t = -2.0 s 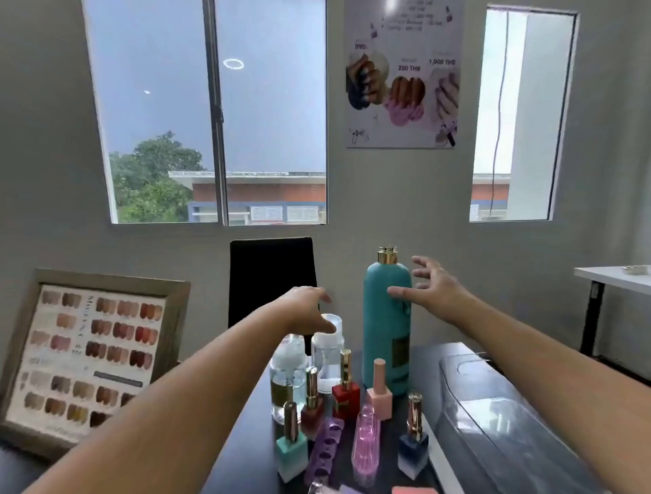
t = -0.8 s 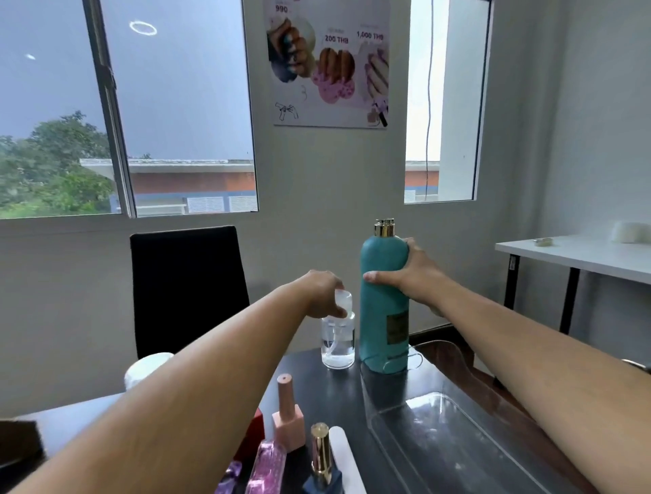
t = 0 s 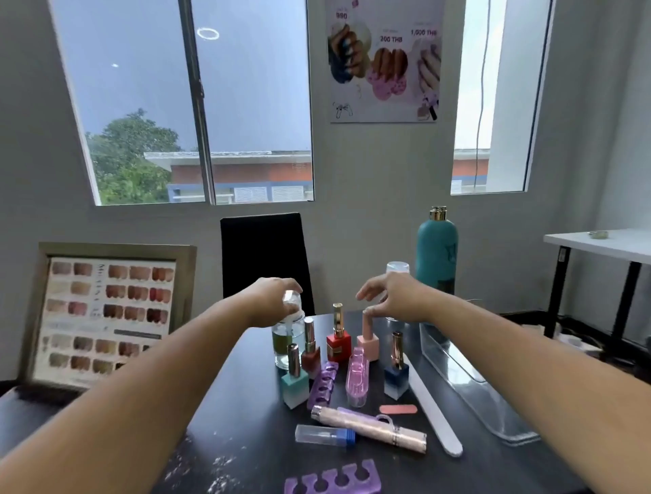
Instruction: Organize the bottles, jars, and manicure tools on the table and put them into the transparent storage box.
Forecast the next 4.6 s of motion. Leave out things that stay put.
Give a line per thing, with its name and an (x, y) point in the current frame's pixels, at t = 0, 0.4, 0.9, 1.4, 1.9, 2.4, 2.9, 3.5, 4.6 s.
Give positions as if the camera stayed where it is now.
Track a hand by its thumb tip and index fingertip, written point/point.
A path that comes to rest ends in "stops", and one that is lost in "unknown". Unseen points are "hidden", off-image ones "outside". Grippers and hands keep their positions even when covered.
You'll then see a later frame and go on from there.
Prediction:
clear pump bottle with gold label: (289, 334) (317, 287) (401, 296) (396, 302) stops
pale pink nail polish: (367, 342) (382, 311) (437, 313) (437, 321) stops
bright red nail polish: (339, 341) (339, 341) (339, 341) (339, 341) (339, 341) (344, 325) (371, 310) stops
navy blue nail polish: (396, 376) (396, 376) (396, 376) (396, 376) (396, 376) (392, 337) (403, 331) stops
mint green nail polish: (295, 385) (295, 385) (295, 385) (295, 385) (295, 385) (295, 385) (295, 385) (295, 385) (308, 330)
dusky red frosted nail polish: (310, 355) (310, 355) (310, 355) (310, 355) (310, 355) (310, 355) (310, 355) (310, 355) (346, 324)
left hand: (300, 305)/(302, 290) (330, 267)/(330, 254) (411, 280)/(403, 262) (405, 273)/(401, 252) (353, 309)/(349, 287) (344, 289)/(344, 289) (373, 279)/(373, 277) (341, 272)/(336, 264) (309, 300)/(308, 299)
right hand: (361, 312)/(356, 299) (385, 287)/(381, 282) (433, 292)/(429, 288) (431, 283)/(426, 279) (391, 334)/(381, 324) (392, 312)/(387, 305) (400, 309)/(397, 303) (377, 295)/(375, 285) (348, 300)/(344, 294)

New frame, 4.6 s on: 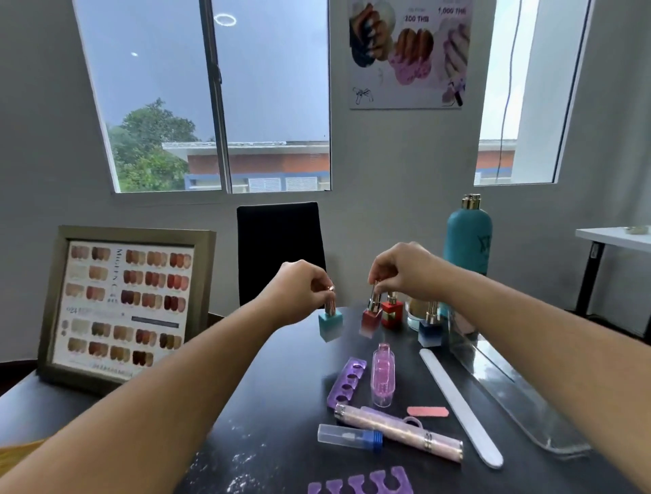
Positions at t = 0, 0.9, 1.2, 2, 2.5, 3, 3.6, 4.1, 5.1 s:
mint green nail polish: (331, 323) (374, 305) stops
dusky red frosted nail polish: (370, 318) (406, 320) stops
pink translucent nail brush: (382, 374) (382, 374) (382, 374) (384, 373) (383, 339) (493, 302) (493, 341) (492, 343) (490, 347)
long white nail file: (460, 405) (460, 405) (460, 405) (456, 401) (458, 379) (564, 315) (563, 376) (572, 382) (597, 399)
purple toe separator: (347, 382) (347, 382) (347, 382) (347, 382) (347, 382) (347, 382) (347, 382) (347, 382) (428, 311)
small pink nail file: (427, 412) (427, 412) (427, 412) (427, 412) (427, 412) (427, 412) (427, 412) (427, 412) (480, 316)
left hand: (332, 291)/(330, 289) (378, 282)/(372, 278) (365, 275)/(356, 258) (404, 373)/(373, 375) (377, 330)/(361, 335) (486, 297)/(465, 300) (493, 323)/(470, 307) (396, 331)/(383, 321) (414, 315)/(411, 322)
right hand: (373, 292)/(369, 286) (401, 291)/(398, 284) (398, 281)/(396, 273) (432, 396)/(457, 382) (443, 368)/(456, 359) (544, 305)/(560, 305) (550, 346)/(557, 338) (457, 359)/(451, 353) (483, 325)/(491, 322)

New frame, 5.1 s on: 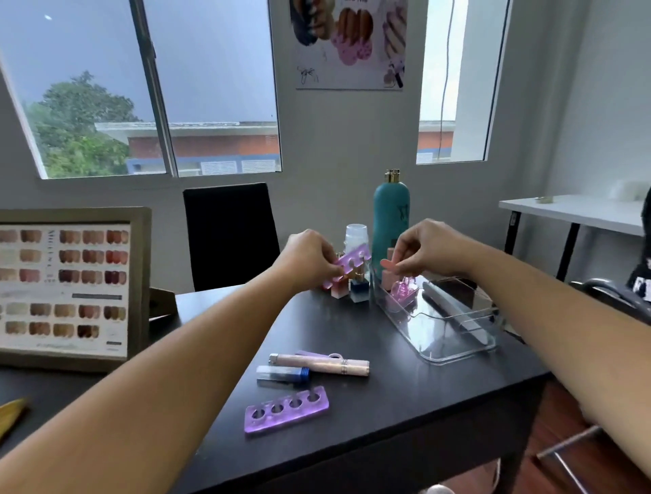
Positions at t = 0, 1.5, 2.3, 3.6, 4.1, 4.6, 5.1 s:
purple toe separator: (348, 264) (437, 324) stops
small pink nail file: (390, 265) hidden (458, 329) stops
clear tube with blue cap: (283, 374) (284, 374) (301, 316) (425, 310) stops
pearly pink pen-shaped tool: (318, 364) (321, 362) (371, 277) (456, 306) stops
purple toe separator: (287, 409) (287, 409) (287, 409) (287, 409) (287, 409) (292, 398) (279, 381)
lilac ring-tipped tool: (320, 355) (320, 355) (320, 355) (320, 355) (320, 355) (351, 374) (350, 374)
left hand: (340, 269)/(337, 275) (278, 364)/(266, 348) (293, 322)/(282, 318) (399, 290)/(394, 284) (307, 358)/(299, 340) (286, 422)/(278, 400) (265, 395)/(269, 388)
right hand: (393, 272)/(397, 269) (337, 365)/(339, 352) (379, 296)/(386, 293) (454, 298)/(461, 296) (347, 351)/(351, 348) (348, 382)/(350, 374) (352, 383)/(355, 376)

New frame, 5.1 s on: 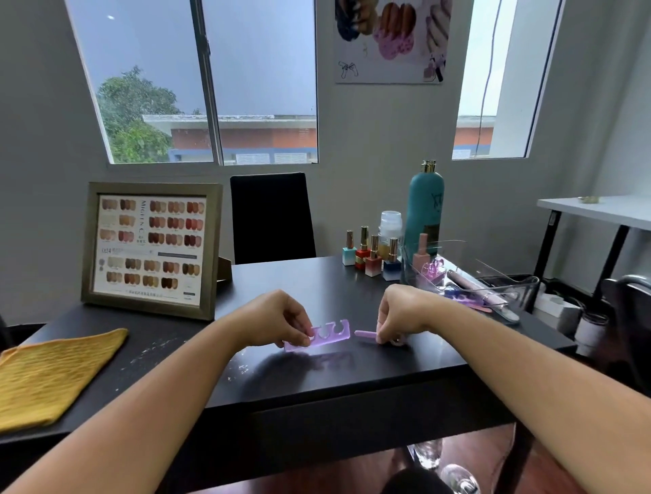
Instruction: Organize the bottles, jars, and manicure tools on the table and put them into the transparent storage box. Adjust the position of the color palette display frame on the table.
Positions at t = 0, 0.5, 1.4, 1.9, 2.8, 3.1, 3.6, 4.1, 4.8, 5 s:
purple toe separator: (317, 336) (393, 255) (454, 292) (454, 292) hidden hidden hidden hidden hidden hidden
lilac ring-tipped tool: (378, 336) (460, 250) (461, 312) (461, 312) hidden hidden hidden hidden hidden hidden
framed nail color chart: (151, 250) (151, 250) (151, 250) (151, 250) (151, 250) (165, 254) (162, 255) stops
left hand: (307, 343)/(311, 337) (378, 267)/(382, 262) (445, 281)/(445, 267) (401, 254)/(402, 243) (105, 295)/(80, 271) (90, 295)/(72, 276) (90, 293)/(94, 276) (82, 299)/(80, 280) (77, 307)/(72, 285) (76, 307)/(65, 286)
right hand: (380, 341)/(382, 337) (463, 259)/(462, 256) (472, 293)/(464, 291) (438, 258)/(433, 255) (243, 286)/(245, 275) (231, 276)/(234, 265) (232, 271)/(230, 271) (226, 265)/(223, 265) stops

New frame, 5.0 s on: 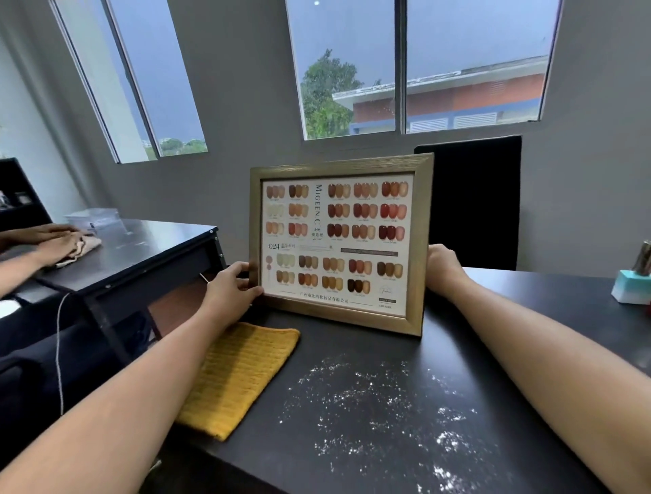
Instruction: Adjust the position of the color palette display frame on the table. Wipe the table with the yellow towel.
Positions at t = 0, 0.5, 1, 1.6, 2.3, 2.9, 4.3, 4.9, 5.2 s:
framed nail color chart: (337, 242) (332, 241) (329, 244) (322, 247) (315, 252) stops
yellow towel: (239, 375) (239, 375) (239, 375) (239, 375) (239, 375) (221, 364) (519, 412) (454, 418) (337, 389)
left hand: (262, 289)/(256, 266) (262, 289)/(253, 270) (256, 293)/(253, 275) (247, 300)/(243, 281) (228, 316)/(219, 293) (219, 329)/(206, 333) (271, 351)/(262, 351) (229, 342)/(237, 345) (219, 344)/(238, 348)
right hand: (414, 263)/(410, 271) (433, 292)/(429, 296) (418, 307)/(420, 303) (414, 315)/(415, 312) (340, 299)/(344, 306) (262, 339)/(271, 345) (459, 388)/(464, 350) (415, 384)/(423, 374) (292, 365)/(322, 344)

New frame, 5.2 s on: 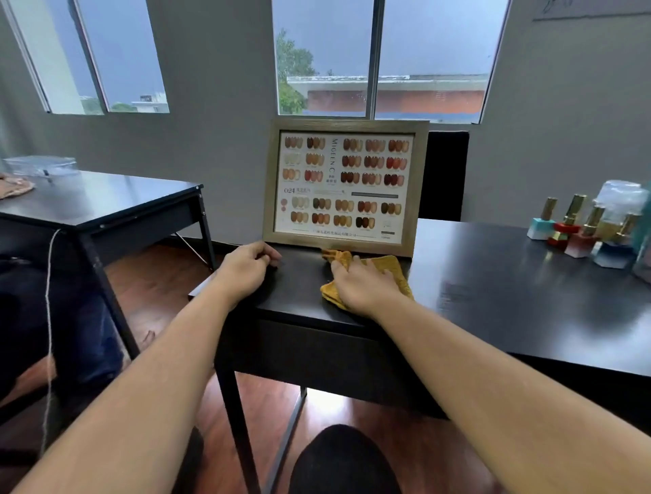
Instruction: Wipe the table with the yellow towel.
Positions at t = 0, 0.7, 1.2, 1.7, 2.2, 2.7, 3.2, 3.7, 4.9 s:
yellow towel: (364, 280) (423, 295) (333, 299) (466, 295) (338, 287) (471, 293) (337, 282) (384, 292) (465, 290)
left hand: (263, 255)/(279, 258) (271, 253)/(282, 258) (272, 252)/(282, 257) (274, 253)/(282, 258) (270, 253)/(282, 259) (271, 252)/(283, 259) (247, 262)/(249, 251) (259, 263)/(258, 251) (358, 274)/(353, 259)
right hand: (335, 261)/(347, 256) (423, 288)/(401, 293) (296, 299)/(283, 283) (467, 286)/(449, 292) (310, 289)/(295, 278) (425, 292)/(430, 269) (286, 283)/(303, 257) (373, 297)/(350, 278) (425, 285)/(422, 263)

